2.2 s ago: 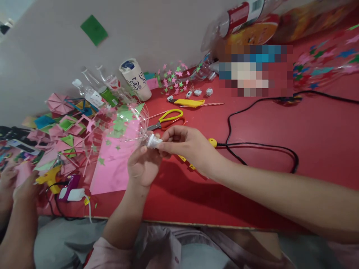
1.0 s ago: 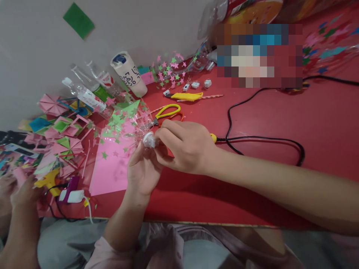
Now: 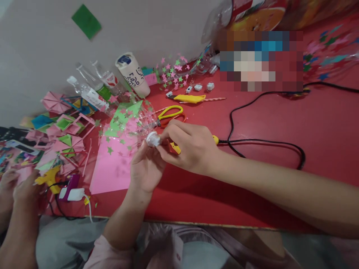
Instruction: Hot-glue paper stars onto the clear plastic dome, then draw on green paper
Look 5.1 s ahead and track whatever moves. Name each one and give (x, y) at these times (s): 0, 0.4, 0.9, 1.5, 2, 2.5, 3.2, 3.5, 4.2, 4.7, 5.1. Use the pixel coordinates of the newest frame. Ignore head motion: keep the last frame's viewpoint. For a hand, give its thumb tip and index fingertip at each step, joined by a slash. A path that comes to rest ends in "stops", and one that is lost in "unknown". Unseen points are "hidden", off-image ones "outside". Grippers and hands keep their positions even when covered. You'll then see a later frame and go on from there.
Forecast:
clear plastic dome with paper stars: (132, 126) (134, 124) (139, 120) (143, 123) stops
left hand: (145, 136)/(152, 135) (151, 138)/(151, 135) (157, 131)/(155, 129) (162, 132)/(157, 131) (164, 135)/(161, 133) (163, 136)/(160, 134) (162, 136)/(162, 136) stops
right hand: (160, 143)/(164, 142) (161, 142)/(166, 141) (165, 136)/(166, 134) (169, 137)/(169, 133) (170, 137)/(169, 134) (169, 138)/(168, 135) (172, 137)/(169, 135) stops

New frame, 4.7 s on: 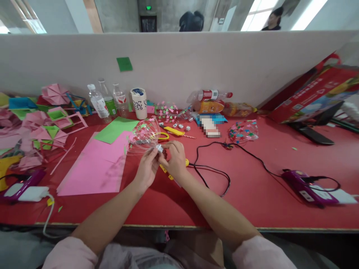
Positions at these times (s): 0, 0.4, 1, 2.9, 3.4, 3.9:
clear plastic dome with paper stars: (146, 136) (146, 136) (145, 136) (176, 138) (179, 121) (170, 122)
right hand: (162, 152)/(160, 148) (163, 152)/(161, 148) (164, 151)/(162, 147) (186, 130)/(179, 129) (182, 126)/(180, 126) (176, 130)/(172, 130)

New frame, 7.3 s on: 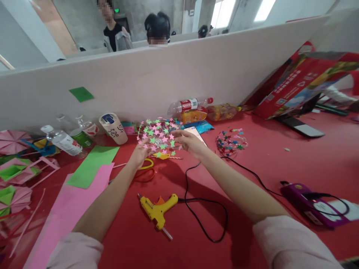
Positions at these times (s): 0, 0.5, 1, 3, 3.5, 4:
clear plastic dome with paper stars: (158, 138) (170, 135) (167, 131) hidden hidden (166, 126)
left hand: (151, 144)/(151, 137) (160, 128)/(164, 132) (156, 125)/(158, 126) (158, 146)/(156, 141) (171, 150)/(174, 148) (151, 146)/(149, 150)
right hand: (175, 140)/(172, 134) (185, 133)/(184, 131) (172, 124)/(173, 123) unknown

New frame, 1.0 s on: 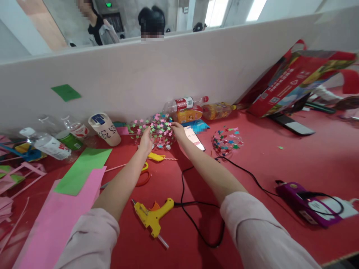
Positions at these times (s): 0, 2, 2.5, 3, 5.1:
bunch of small white LED lights: hidden (153, 147) (151, 147) hidden (131, 154)
left hand: (150, 125)/(153, 126) (153, 147)/(151, 142) (166, 151)/(169, 149) (145, 148)/(144, 151) unknown

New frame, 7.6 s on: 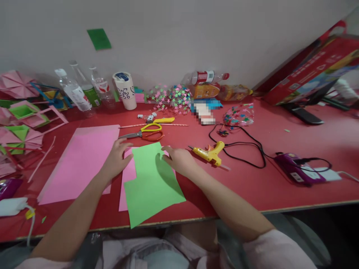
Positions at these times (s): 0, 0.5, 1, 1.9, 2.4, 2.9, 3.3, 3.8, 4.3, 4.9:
green paper sheet: (151, 183) (164, 182) (161, 178) (160, 183) (159, 182) (152, 184) stops
small pink paper sheet: (130, 176) (137, 194) (128, 193) stops
pink patterned pencil: (176, 125) (176, 125) (166, 126) (134, 158) (132, 156) (122, 145) (127, 145) (125, 150) (132, 154) (132, 152)
yellow utility knife: (163, 120) (163, 120) (163, 120) (163, 120) (163, 120) (163, 120) (163, 120) (163, 128) (162, 144) (166, 139)
left hand: (134, 155)/(134, 146) (157, 174)/(157, 156) (156, 169)/(155, 154) (140, 146)/(141, 151) (139, 145)/(140, 150) (130, 141)/(130, 142) (134, 142)/(134, 144) (135, 140)/(137, 144) (141, 144)/(143, 147) (141, 144)/(143, 145)
right hand: (164, 156)/(162, 150) (172, 132)/(169, 133) (175, 126)/(174, 125) (147, 157)/(155, 159) (155, 165)/(156, 167) (143, 203)/(138, 176) (156, 131)/(156, 131) (164, 129)/(161, 132) (158, 141)/(163, 149) (161, 141)/(160, 136)

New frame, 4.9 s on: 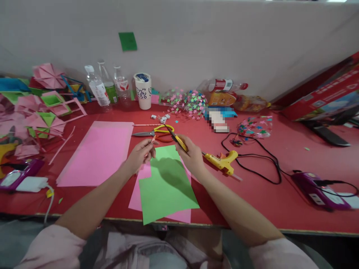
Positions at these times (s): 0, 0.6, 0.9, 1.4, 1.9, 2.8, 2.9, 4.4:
pink patterned pencil: (148, 149) (189, 210) outside hidden hidden hidden hidden hidden
yellow utility knife: (179, 141) (217, 230) hidden hidden hidden hidden hidden hidden
left hand: (156, 143)/(157, 144) (189, 224)/(196, 209) unknown
right hand: (176, 143)/(175, 138) (213, 243)/(211, 203) unknown

